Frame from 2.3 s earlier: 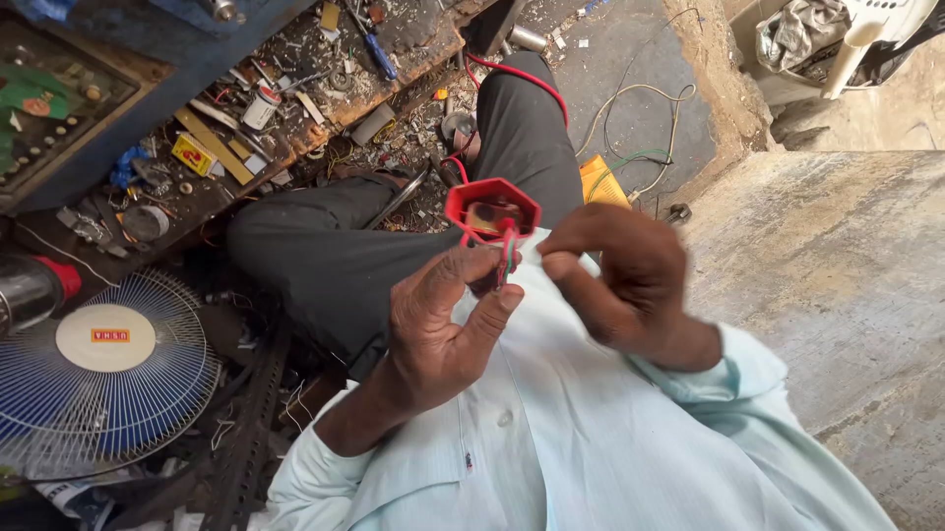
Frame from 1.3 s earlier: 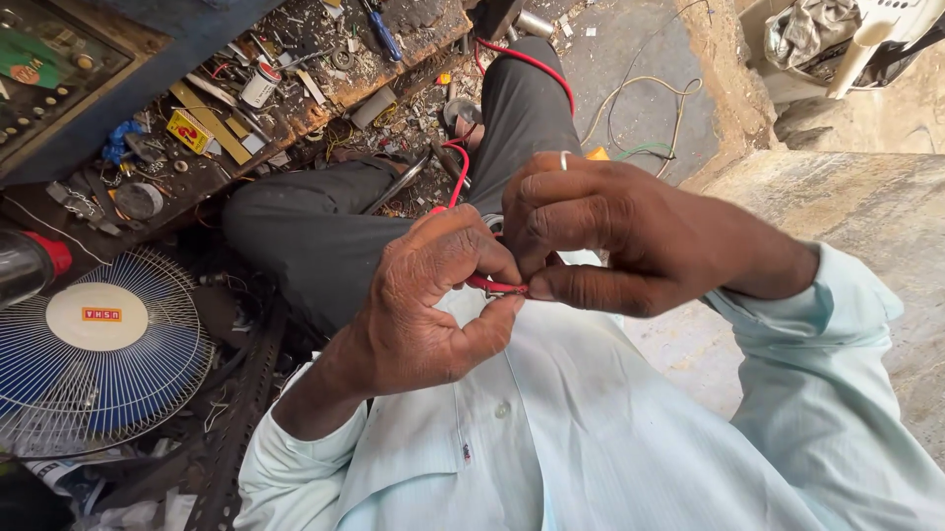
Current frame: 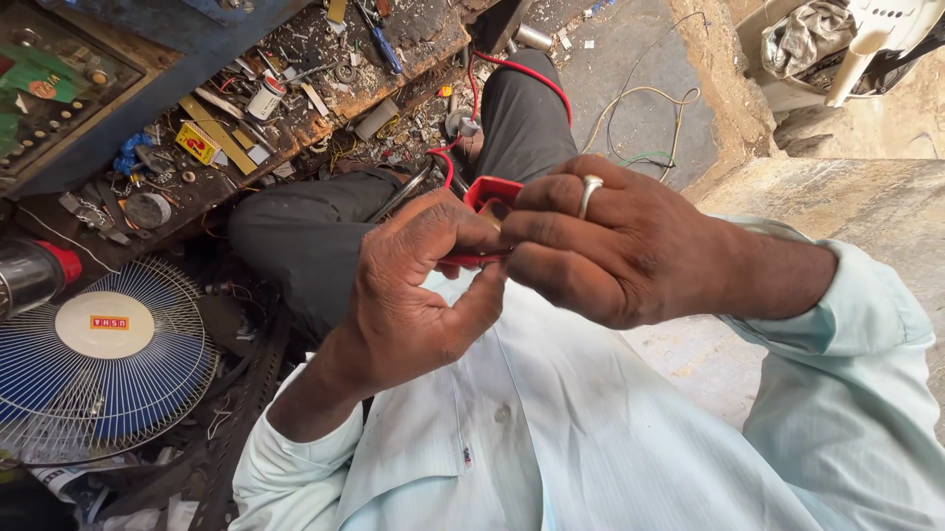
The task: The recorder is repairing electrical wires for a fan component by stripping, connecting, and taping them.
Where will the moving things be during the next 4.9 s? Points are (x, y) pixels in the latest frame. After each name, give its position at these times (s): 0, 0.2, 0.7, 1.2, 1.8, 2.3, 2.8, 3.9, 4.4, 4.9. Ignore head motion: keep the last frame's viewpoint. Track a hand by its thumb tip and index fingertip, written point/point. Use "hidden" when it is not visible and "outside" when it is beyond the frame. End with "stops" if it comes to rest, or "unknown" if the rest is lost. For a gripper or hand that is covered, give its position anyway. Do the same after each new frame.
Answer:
immersion heater with red handle and cord: (492, 199) (511, 197) (513, 245) (526, 198) (514, 209) (503, 198) (494, 207) (484, 201) (299, 107) (438, 196)
left hand: (505, 265)/(497, 245) (515, 253)/(508, 232) (525, 288)/(503, 261) (501, 245)/(492, 231) (505, 234)/(500, 209) (472, 244)/(458, 218) (481, 235)/(486, 231) (470, 235)/(469, 241) (281, 133)/(287, 129) (406, 254)/(415, 254)
right hand: (520, 267)/(515, 247) (543, 240)/(527, 234) (552, 270)/(551, 226) (523, 251)/(550, 257) (498, 244)/(529, 233) (491, 222)/(514, 221) (479, 245)/(504, 239) (478, 245)/(490, 233) (487, 296)/(487, 240) (423, 244)/(407, 133)

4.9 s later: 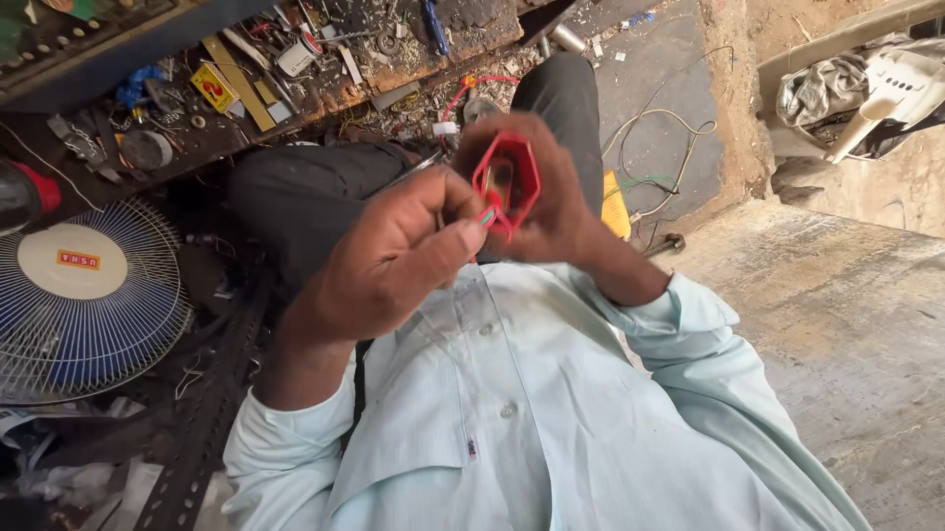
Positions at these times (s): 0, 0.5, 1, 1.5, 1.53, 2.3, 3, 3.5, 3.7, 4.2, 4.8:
immersion heater with red handle and cord: (506, 180) (536, 211) (576, 204) (578, 190) (578, 192) (598, 206) (598, 207) (590, 223) (593, 224) (610, 211) (606, 200)
left hand: (469, 231)/(474, 233) (512, 222)/(519, 201) (560, 241)/(554, 215) (585, 254)/(578, 232) (586, 257)/(575, 232) (611, 261)/(571, 261) (556, 272)/(567, 247) (555, 262)/(551, 261) (561, 249)/(553, 252) (577, 274)/(593, 241) (573, 258)/(579, 225)
right hand: (472, 226)/(485, 110) (511, 284)/(485, 172) (556, 246)/(575, 192) (574, 241)/(594, 217) (576, 241)/(595, 222) (633, 185)/(629, 205) (623, 255)/(620, 244) (573, 290)/(586, 271) (576, 293)/(593, 279) (596, 272)/(601, 258) (588, 264)/(597, 249)

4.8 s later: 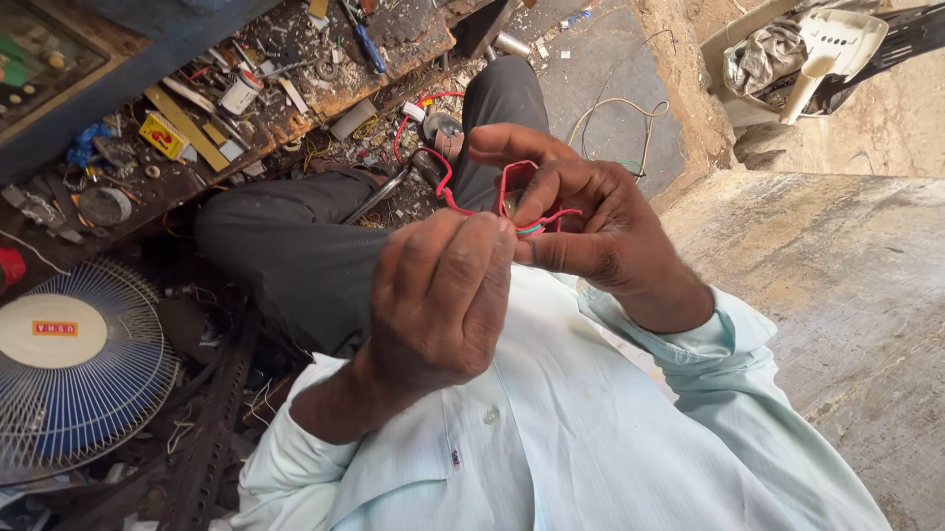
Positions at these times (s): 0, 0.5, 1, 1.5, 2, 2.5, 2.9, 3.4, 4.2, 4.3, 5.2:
immersion heater with red handle and cord: (521, 192) (516, 192) (514, 174) (526, 183) (503, 190) (496, 178) (495, 182) (477, 177) (467, 182) (467, 182) (465, 162)
left hand: (502, 254)/(498, 221) (501, 251)/(498, 215) (495, 231)/(494, 202) (527, 243)/(512, 219) (482, 225)/(461, 204) (484, 263)/(465, 213) (480, 247)/(478, 229) (466, 243)/(464, 230) (474, 229)/(470, 208) (474, 224)/(471, 210) (486, 210)/(468, 204)
right hand: (518, 256)/(524, 241) (516, 254)/(506, 244) (509, 223)/(522, 195) (516, 235)/(538, 221) (496, 248)/(515, 235) (505, 245)/(519, 229) (486, 267)/(507, 234) (563, 192)/(552, 152) (496, 241)/(490, 219) (498, 236)/(493, 215) (495, 187)/(485, 149)

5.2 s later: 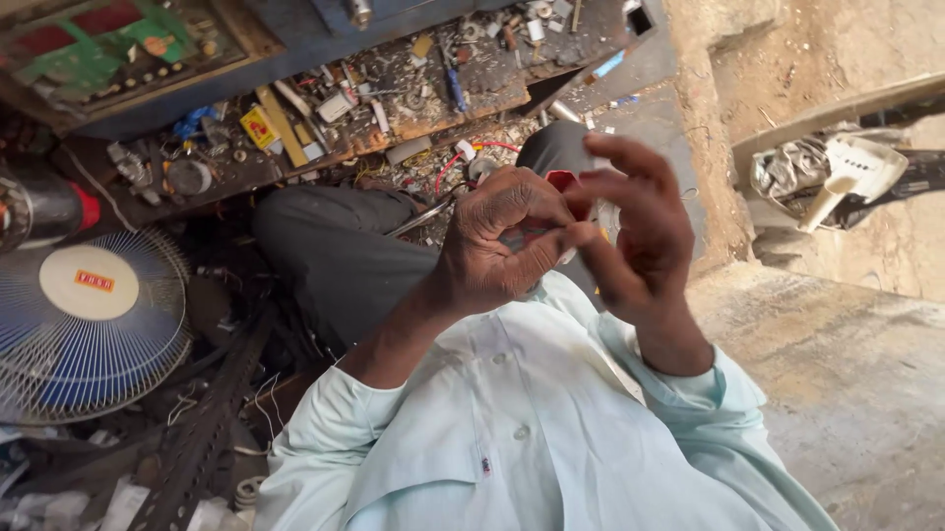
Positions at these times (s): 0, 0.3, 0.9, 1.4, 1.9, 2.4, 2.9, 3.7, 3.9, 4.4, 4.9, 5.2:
immersion heater with red handle and cord: (564, 192) (552, 210) (559, 177) (578, 178) (565, 190) outside outside (394, 38) (425, 36) (451, 27) (493, 51) outside
orange-handled scissors: hidden hidden hidden hidden (594, 265) (593, 229) outside hidden hidden hidden hidden (548, 67)
left hand: (571, 236)/(560, 226) (545, 226)/(543, 220) (558, 188)/(552, 171) (562, 194)/(568, 176) (546, 173)/(552, 162) outside (172, 70)/(180, 56) (388, 111)/(376, 94) (395, 124)/(372, 90) (424, 93)/(453, 88) (482, 124)/(492, 121) (523, 83)/(523, 69)
right hand: (584, 217)/(583, 185) (612, 11)/(609, 5) outside unknown

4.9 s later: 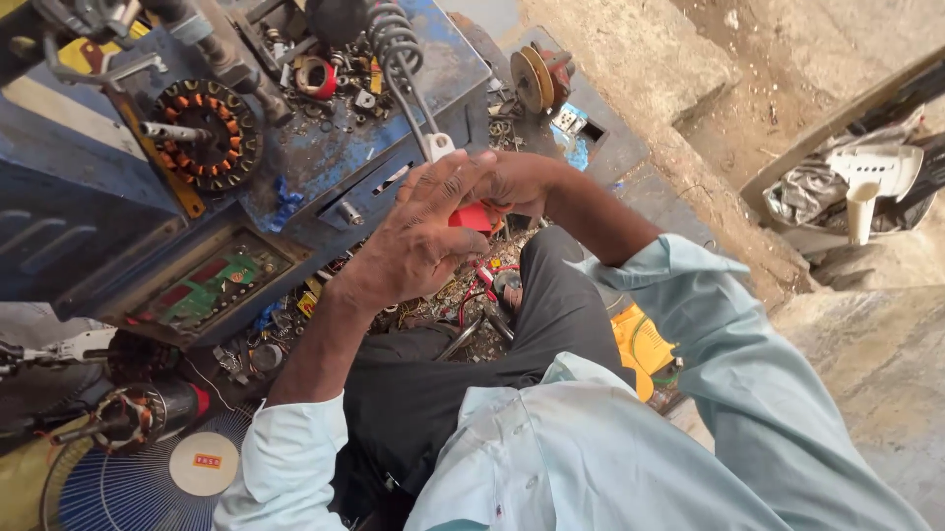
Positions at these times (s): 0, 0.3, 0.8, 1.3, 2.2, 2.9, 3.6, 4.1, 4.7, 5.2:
immersion heater with red handle and cord: (471, 211) (461, 176) (478, 145) (489, 143) (489, 146) (442, 145) (423, 135) (420, 143) (394, 134) (414, 156)
orange-handled scissors: hidden (516, 201) (541, 245) (540, 227) (538, 242) (500, 188) (542, 160) (448, 70) (428, 84) (428, 84)
left hand: (477, 257)/(481, 253) (491, 225)/(487, 219) (514, 199)/(506, 193) (522, 193)/(516, 185) (524, 195)/(517, 187) (475, 185)/(473, 180) (456, 186)/(446, 188) (451, 193)/(440, 187) (423, 182)/(414, 172) (450, 231)/(409, 174)
right hand: (451, 202)/(430, 199) (521, 183)/(490, 175) (548, 287)/(547, 223) (531, 264)/(532, 196) (534, 263)/(530, 202) (510, 187)/(497, 163) (544, 176)/(554, 128) (479, 82)/(476, 73) (456, 213)/(439, 190) (448, 206)/(449, 202)

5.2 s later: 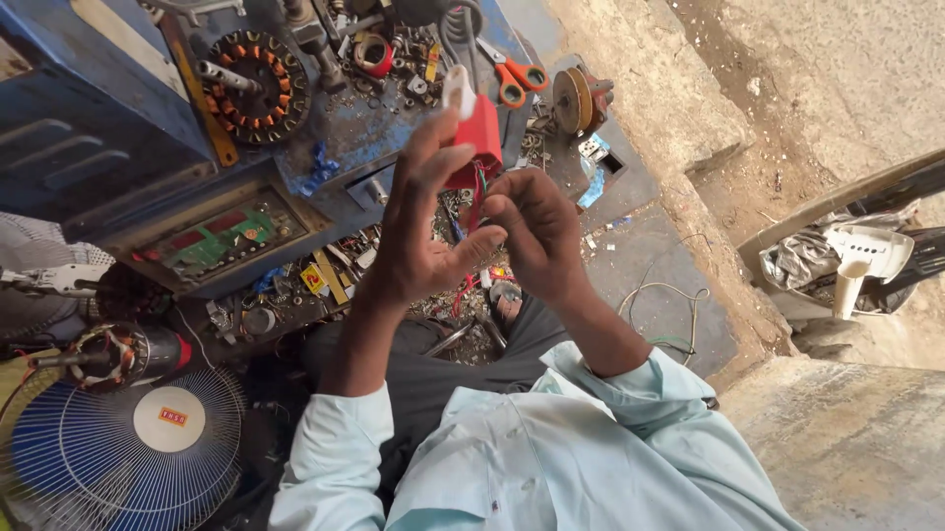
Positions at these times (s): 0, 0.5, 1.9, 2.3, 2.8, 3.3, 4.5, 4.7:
immersion heater with red handle and cord: (474, 142) (463, 154) (447, 162) (447, 168) (452, 165) (459, 170) (471, 166) (475, 165)
orange-handled scissors: (511, 74) (511, 74) (511, 74) (511, 74) (511, 74) (519, 71) (498, 246) (499, 244)
left hand: (501, 224)/(475, 158) (477, 214)/(465, 211) (472, 229)/(466, 207) (484, 233)/(468, 200) (473, 222)/(459, 202) (466, 217)/(460, 207) (473, 223)/(440, 189) (477, 223)/(441, 188)
right hand: (498, 199)/(498, 195) (487, 206)/(484, 204) (482, 216)/(480, 207) (483, 210)/(483, 205) (482, 205)/(490, 189) (529, 88)/(530, 87) (508, 276)/(485, 223) (507, 268)/(487, 217)

